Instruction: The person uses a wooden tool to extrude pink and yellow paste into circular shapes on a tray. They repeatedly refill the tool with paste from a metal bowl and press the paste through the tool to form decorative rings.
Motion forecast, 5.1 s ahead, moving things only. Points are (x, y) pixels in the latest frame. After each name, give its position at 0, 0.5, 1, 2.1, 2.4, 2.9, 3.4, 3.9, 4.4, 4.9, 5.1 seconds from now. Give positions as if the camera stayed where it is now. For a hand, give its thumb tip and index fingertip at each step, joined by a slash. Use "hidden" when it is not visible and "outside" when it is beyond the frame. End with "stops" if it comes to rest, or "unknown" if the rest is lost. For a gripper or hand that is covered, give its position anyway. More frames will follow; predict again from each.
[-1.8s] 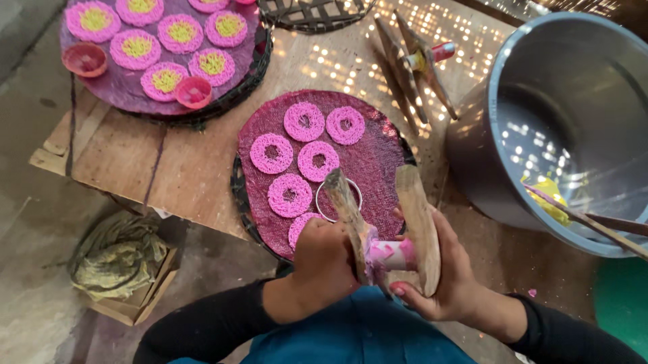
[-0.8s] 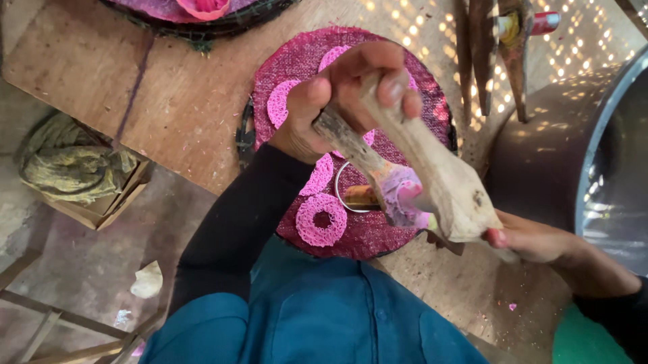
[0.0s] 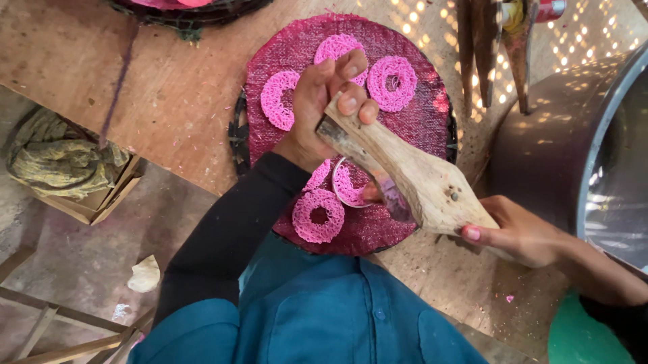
wooden press handle with brass barrel: (390, 192) (358, 182) (419, 191) (271, 196) (279, 193) (280, 181) (430, 232) (538, 223) (540, 236) (465, 214) (385, 211)
wooden press handle with white plunger: (437, 190) (399, 179) (487, 206) (293, 141) (285, 137) (284, 125) (477, 232) (586, 268) (592, 265) (515, 229) (444, 224)
metal ring mold: (355, 182) (355, 182) hidden hidden hidden (384, 225) (381, 217) (377, 210) (355, 209) (300, 215) (300, 215)
round woven tray with maroon mesh liner: (346, 136) (346, 136) (346, 136) (346, 136) (346, 136) (346, 136) (346, 136) (345, 122) (336, 124) (368, 149) (364, 154)
left hand: (331, 63)/(343, 74) (276, 31)/(304, 48) (395, 217)/(421, 152) (299, 183)/(290, 128) (323, 195)/(296, 137) (329, 187)/(312, 141) (432, 241)/(437, 201) (441, 228)/(457, 191) (437, 203)/(455, 173) (368, 277)/(394, 259) (265, 279)/(257, 119)
right hand: (467, 234)/(464, 238) (418, 220)/(420, 212) (516, 268)/(477, 241) (360, 205)/(363, 167) (372, 212)/(388, 162) (371, 251)/(416, 207) (452, 312)/(422, 242) (505, 297)/(515, 234) (509, 303)/(518, 252) (462, 294)/(457, 253) (440, 305)/(425, 235)

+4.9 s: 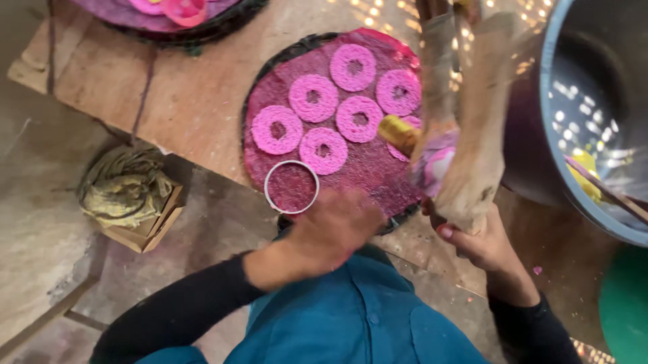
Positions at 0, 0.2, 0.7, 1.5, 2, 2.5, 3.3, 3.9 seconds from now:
wooden press handle with brass barrel: (430, 160) (360, 173) (295, 188) (298, 189) (271, 202) (276, 178) (196, 196) (243, 148)
wooden press handle with white plunger: (476, 162) (412, 172) (330, 171) (327, 170) (298, 182) (306, 155) (197, 160) (365, 187)
metal ring mold: (292, 187) (292, 187) (292, 187) (292, 187) (292, 187) (292, 187) (370, 178) (380, 171)
left hand: (354, 233)/(374, 211) (205, 147)/(199, 63) (147, 110)/(184, 133) (185, 109)/(206, 134) (152, 117)/(173, 144) (306, 184)/(301, 145) (184, 168)/(205, 141) (378, 209)/(391, 182)
right hand: (442, 231)/(435, 200) (420, 242)/(402, 190) (377, 187)/(384, 180) (356, 190)/(384, 192) (332, 201)/(361, 206) (343, 193)/(334, 188) (370, 207)/(376, 140) (465, 174)/(461, 147)

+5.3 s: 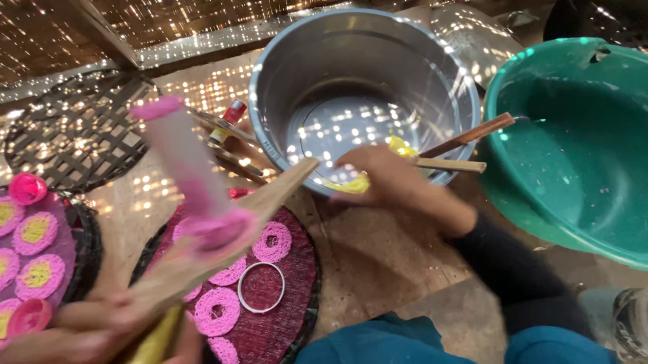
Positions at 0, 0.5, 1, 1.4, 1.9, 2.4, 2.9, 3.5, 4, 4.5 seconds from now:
wooden press handle with brass barrel: hidden outside outside outside (47, 315) outside (200, 247) (189, 234) (243, 218) (204, 134)
wooden press handle with white plunger: (218, 241) (155, 250) (178, 276) (173, 309) (219, 310) (142, 262) (142, 238) (139, 233) (165, 211) (124, 79)
pink-stained wooden spatula: (420, 163) (411, 117) (340, 154) (358, 165) (368, 172) (407, 106) (374, 177) (315, 211) (373, 204) (491, 137)
left hand: (264, 308)/(259, 277) (214, 330)/(189, 329) (235, 354)/(220, 360) outside (90, 298)/(96, 281) (16, 322)/(15, 302) (193, 224)/(153, 235) (228, 221)/(200, 224) (237, 200)/(214, 203) (302, 107)/(276, 102)
right hand: (339, 198)/(340, 170) (413, 130)/(407, 120) (307, 175)/(292, 169) (323, 198)/(297, 191) (340, 178)/(310, 197) (383, 131)/(367, 115) (324, 220)/(302, 198) (300, 233)/(292, 217) (308, 224)/(298, 203) (451, 125)/(451, 125)

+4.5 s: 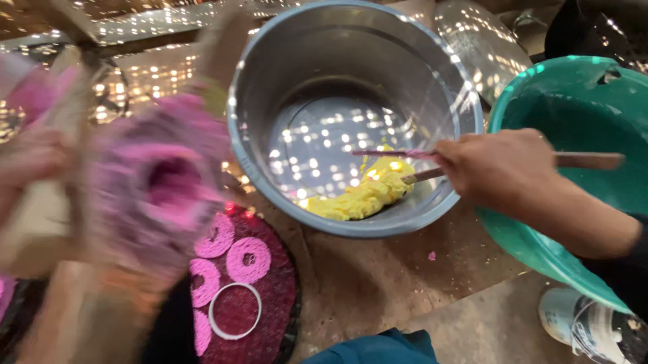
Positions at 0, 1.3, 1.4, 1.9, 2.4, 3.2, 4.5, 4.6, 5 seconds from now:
wooden press handle with brass barrel: (157, 187) (355, 117) (351, 111) (347, 131) (369, 146) (338, 123) outside outside outside
wooden press handle with white plunger: (46, 131) (298, 63) (296, 56) (307, 86) (321, 109) (293, 100) outside outside outside
pink-stained wooden spatula: (486, 158) (491, 199) (466, 197) (506, 188) (476, 169) (412, 175) (411, 166) stops
left hand: (278, 147)/(245, 146) (360, 89)/(344, 73) (360, 88)/(340, 67) (359, 112)/(340, 92) (383, 140)/(371, 127) (373, 125)/(360, 101) outside outside outside
right hand: (445, 161)/(445, 158) (424, 178)/(409, 175) (400, 185)/(406, 185) (473, 172)/(466, 162) (432, 157)/(422, 144) (426, 196)/(431, 177) outside/(161, 338) outside outside

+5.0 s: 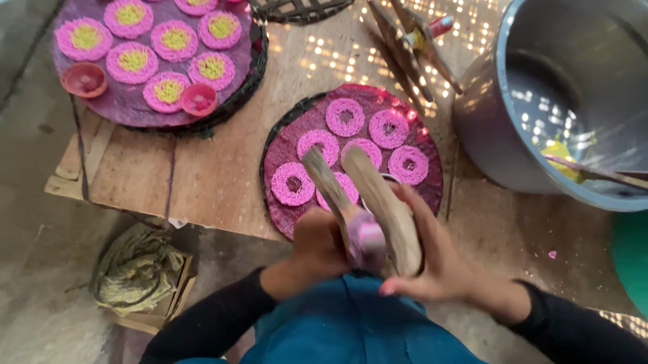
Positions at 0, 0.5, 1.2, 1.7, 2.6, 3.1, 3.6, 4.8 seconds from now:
wooden press handle with brass barrel: (352, 227) (333, 221) (317, 222) (334, 191) (304, 182) (286, 192) (296, 155) (366, 139)
wooden press handle with white plunger: (397, 227) (378, 209) (350, 204) (377, 176) (339, 161) (308, 171) (328, 134) (389, 124)
left hand: (379, 256)/(369, 226) (203, 144)/(273, 113) (222, 157)/(237, 153) (223, 121)/(248, 114) (175, 112)/(200, 121) (149, 131)/(182, 140) (148, 99)/(217, 108) (298, 58)/(312, 77)
right hand: (394, 290)/(407, 192) (437, 236)/(404, 228) (387, 225)/(392, 229) (430, 197)/(415, 187) (379, 180)/(366, 165) (343, 182)/(353, 182) (383, 148)/(369, 140) (418, 146)/(427, 167)

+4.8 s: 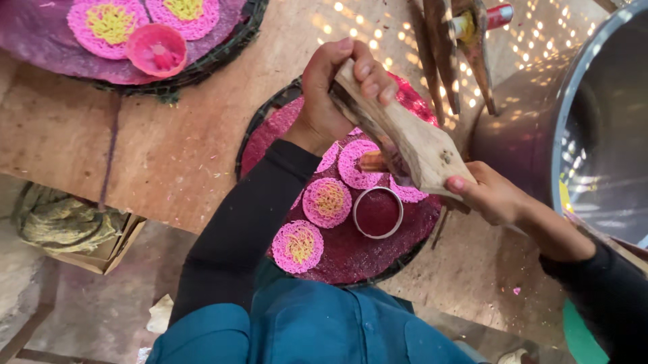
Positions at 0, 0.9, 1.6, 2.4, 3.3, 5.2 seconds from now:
wooden press handle with brass barrel: (395, 162) (374, 109) (416, 109) (439, 132) (480, 178) outside
wooden press handle with white plunger: (430, 154) (408, 104) (454, 114) (476, 148) (514, 200) outside
left hand: (346, 35)/(357, 71) outside/(322, 2) outside/(389, 9) outside/(443, 35) (480, 46)/(549, 74) outside
right hand: (451, 183)/(446, 199) (422, 124)/(432, 150) (465, 143)/(460, 164) (473, 175)/(467, 185) (501, 225)/(487, 218) outside

